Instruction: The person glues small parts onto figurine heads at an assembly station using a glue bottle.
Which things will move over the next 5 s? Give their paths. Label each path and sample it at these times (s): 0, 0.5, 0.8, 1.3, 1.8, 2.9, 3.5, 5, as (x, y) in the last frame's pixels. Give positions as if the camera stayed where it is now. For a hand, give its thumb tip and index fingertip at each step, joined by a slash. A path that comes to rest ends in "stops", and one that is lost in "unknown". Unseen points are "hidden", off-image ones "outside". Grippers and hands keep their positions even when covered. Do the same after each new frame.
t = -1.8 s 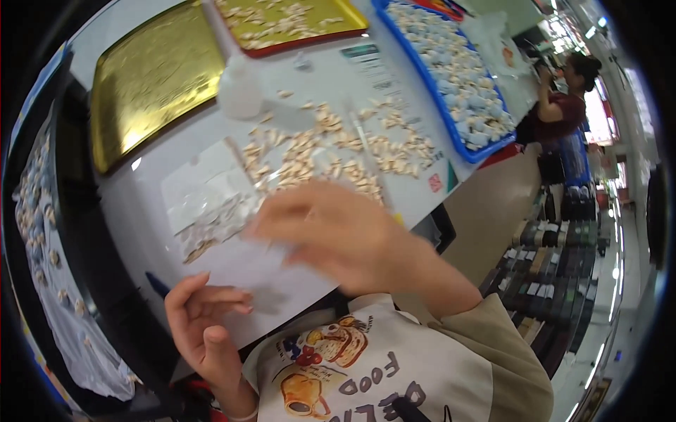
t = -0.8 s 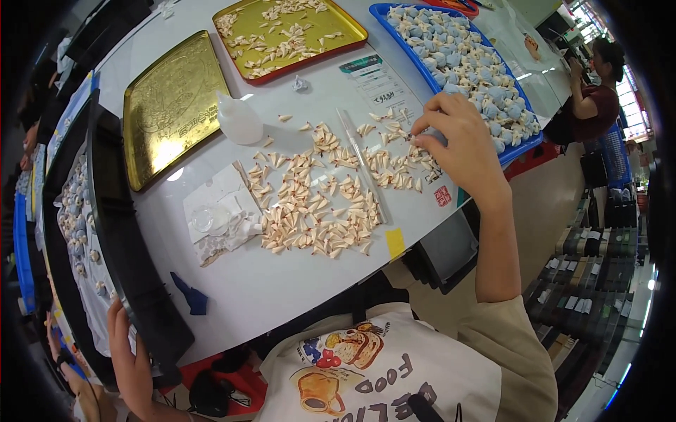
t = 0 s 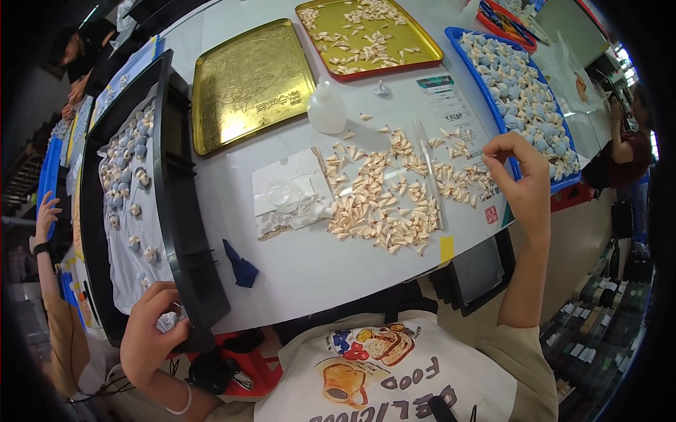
blue-haired figurine head: (167, 321) (171, 292) (211, 292) (311, 284) (319, 288) (307, 280) (302, 277) (309, 291)
small cream pointed ear: (485, 156) (495, 161) (471, 156) (299, 182) (281, 188) (309, 279) (313, 281) (318, 296)
left hand: (186, 327)/(181, 304) (182, 315)/(174, 292) (302, 385)/(299, 375) (320, 313)/(320, 276) (324, 308)/(316, 271) (325, 305)/(304, 264) (327, 304)/(299, 261) (328, 305)/(314, 272)
right hand: (492, 158)/(492, 152) (499, 162)/(504, 160) (476, 155)/(485, 151) (312, 177)/(311, 168) (293, 178)/(285, 169) (312, 282)/(314, 273) (378, 224)/(361, 211) (398, 193)/(395, 175)

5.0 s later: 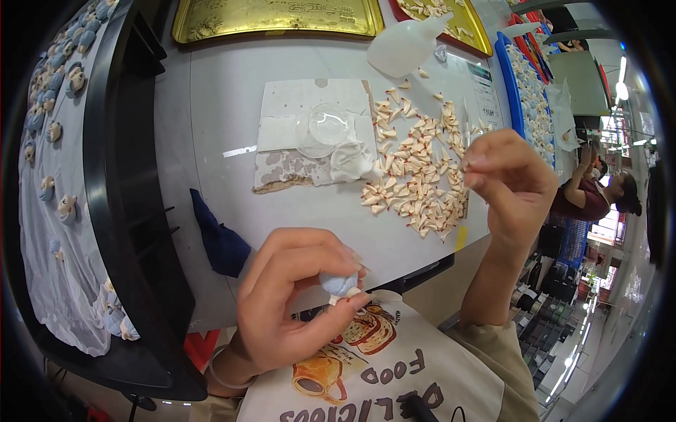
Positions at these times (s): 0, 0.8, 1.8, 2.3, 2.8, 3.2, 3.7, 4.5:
blue-haired figurine head: (339, 284) (357, 274) (329, 273) (325, 264) (537, 155) hidden hidden hidden
small cream pointed ear: (354, 291) hidden (308, 283) (305, 275) hidden hidden hidden hidden
small cream pointed ear: (465, 167) (339, 134) (347, 265) (342, 261) hidden hidden hidden hidden
left hand: (361, 301)/(357, 259) (376, 324)/(378, 285) (350, 306)/(324, 245) (356, 301)/(285, 207) (343, 300)/(316, 222) (323, 269)/(329, 243) (321, 262)/(334, 253) (98, 302)/(89, 260)
right hand: (464, 177)/(476, 158) (377, 142)/(359, 125) (352, 276)/(360, 261) (350, 291)/(355, 253) (533, 164)/(541, 142) (547, 154)/(550, 142) (534, 154)/(542, 140) (477, 133)/(480, 130)

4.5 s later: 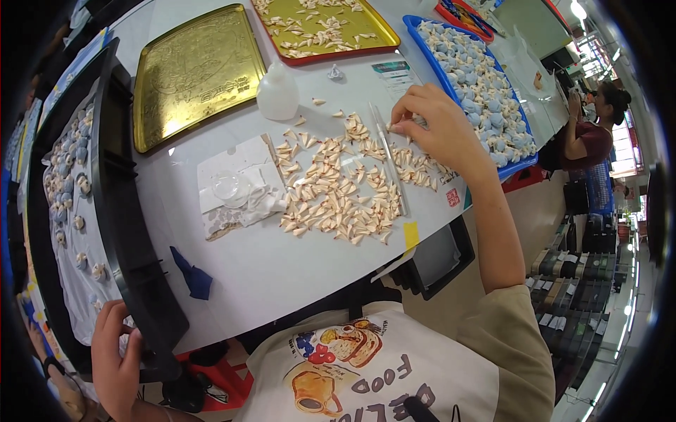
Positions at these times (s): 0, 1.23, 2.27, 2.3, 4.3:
blue-haired figurine head: hidden (116, 334) (276, 292) (279, 294) (277, 301)
small cream pointed ear: (389, 129) hidden hidden hidden (237, 181)
left hand: (127, 333)/(118, 306) (143, 343)/(129, 326) (281, 314)/(276, 279) (284, 317)/(276, 280) (291, 322)/(274, 288)
right hand: (401, 126)/(404, 122) (449, 103)/(440, 101) (369, 89)/(361, 88) (365, 89)/(358, 85) (251, 169)/(240, 161)

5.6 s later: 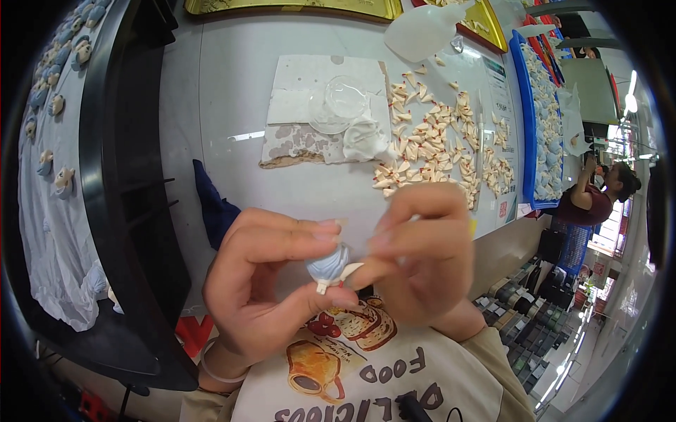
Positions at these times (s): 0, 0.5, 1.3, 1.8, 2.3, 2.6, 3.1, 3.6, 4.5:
blue-haired figurine head: (327, 264) (307, 252) (321, 252) (328, 259) (332, 261) (330, 263) (336, 267) (352, 282) (336, 269)
small cream pointed ear: (351, 270) (291, 265) (298, 256) (306, 260) (309, 261) (309, 260) hidden hidden hidden
small cream pointed ear: hidden hidden (490, 155) (535, 159) (532, 152) (525, 156) (526, 132) (402, 83) (396, 253)
left hand: (349, 298)/(322, 245) (332, 281)/(308, 226) (336, 274)/(322, 229) (343, 281)/(333, 236) (344, 283)/(342, 238) (345, 284)/(345, 243) (356, 291)/(352, 247) (364, 310)/(357, 264) (342, 305)/(339, 234)
right hand: (362, 251)/(376, 247) (453, 176)/(451, 152) (491, 164)/(496, 153) (536, 161)/(544, 146) (535, 153)/(541, 137) (526, 160)/(528, 142) (528, 133)/(531, 120) (410, 99)/(419, 73) (395, 252)/(424, 238)

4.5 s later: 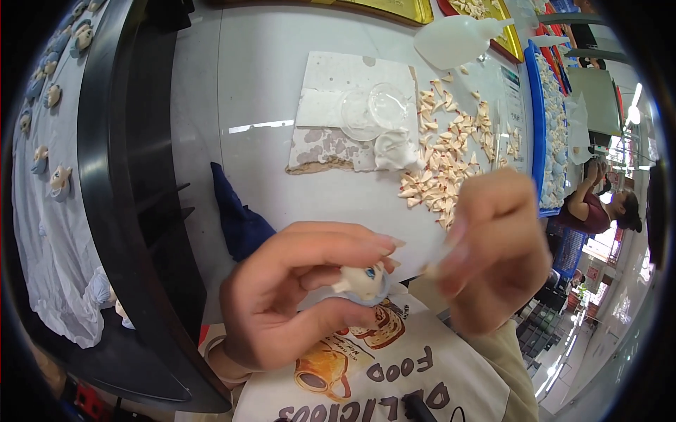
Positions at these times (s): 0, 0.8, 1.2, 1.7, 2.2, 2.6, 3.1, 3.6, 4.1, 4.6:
blue-haired figurine head: hidden hidden hidden hidden hidden hidden (131, 300) (102, 370) (394, 321) (377, 278)
small cream pointed ear: (429, 271) (372, 275) hidden hidden hidden hidden hidden hidden hidden hidden
left hand: (367, 318)/(372, 250) (392, 319)/(340, 241) (380, 319)/(336, 203) (342, 272)/(346, 236) (343, 329)/(360, 312) (64, 324)/(50, 290) (143, 316)/(117, 281) (151, 361)/(102, 349) (402, 344)/(416, 317) (388, 300)/(389, 276)
right hand: (428, 270)/(457, 257) (382, 276)/(393, 270) (375, 282)/(362, 268) (555, 171)/(559, 154) (559, 166)/(563, 157) (512, 152)/(516, 150) (530, 157)/(529, 153) (551, 165)/(544, 155) (544, 170)/(546, 165) (457, 112)/(462, 96)

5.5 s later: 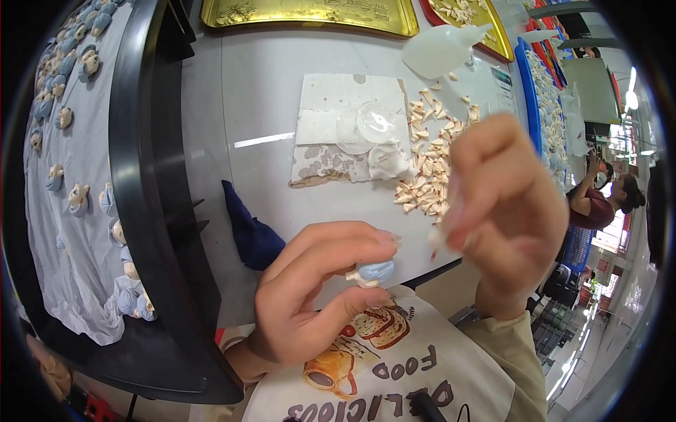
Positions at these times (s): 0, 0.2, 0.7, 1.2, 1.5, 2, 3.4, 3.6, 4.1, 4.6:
blue-haired figurine head: (374, 272) (372, 274) (368, 276) (365, 270) (360, 268) (362, 266) (370, 270) (369, 271) (365, 268) (374, 267)
small cream pointed ear: (435, 242) (403, 293) (381, 278) (382, 272) (377, 272) (380, 268) (385, 275) (386, 277) hidden hidden
small cream pointed ear: hidden hidden hidden hidden hidden (478, 172) (502, 193) (500, 209) hidden hidden
left hand: (373, 293)/(384, 248) (382, 300)/(382, 251) (381, 294)/(371, 255) (385, 296)/(370, 250) (383, 294)/(365, 249) (381, 289)/(371, 247) (383, 287)/(381, 253) (384, 289)/(381, 252) (370, 286)/(379, 242) (389, 302)/(402, 280)
right hand: (437, 234)/(459, 220) (404, 288)/(422, 280) (374, 274)/(397, 273) (487, 195)/(487, 164) (449, 190)/(450, 174) (479, 181)/(483, 172) (511, 188)/(507, 176) (504, 212)/(501, 196) (513, 178)/(516, 175) (524, 158)/(520, 147)

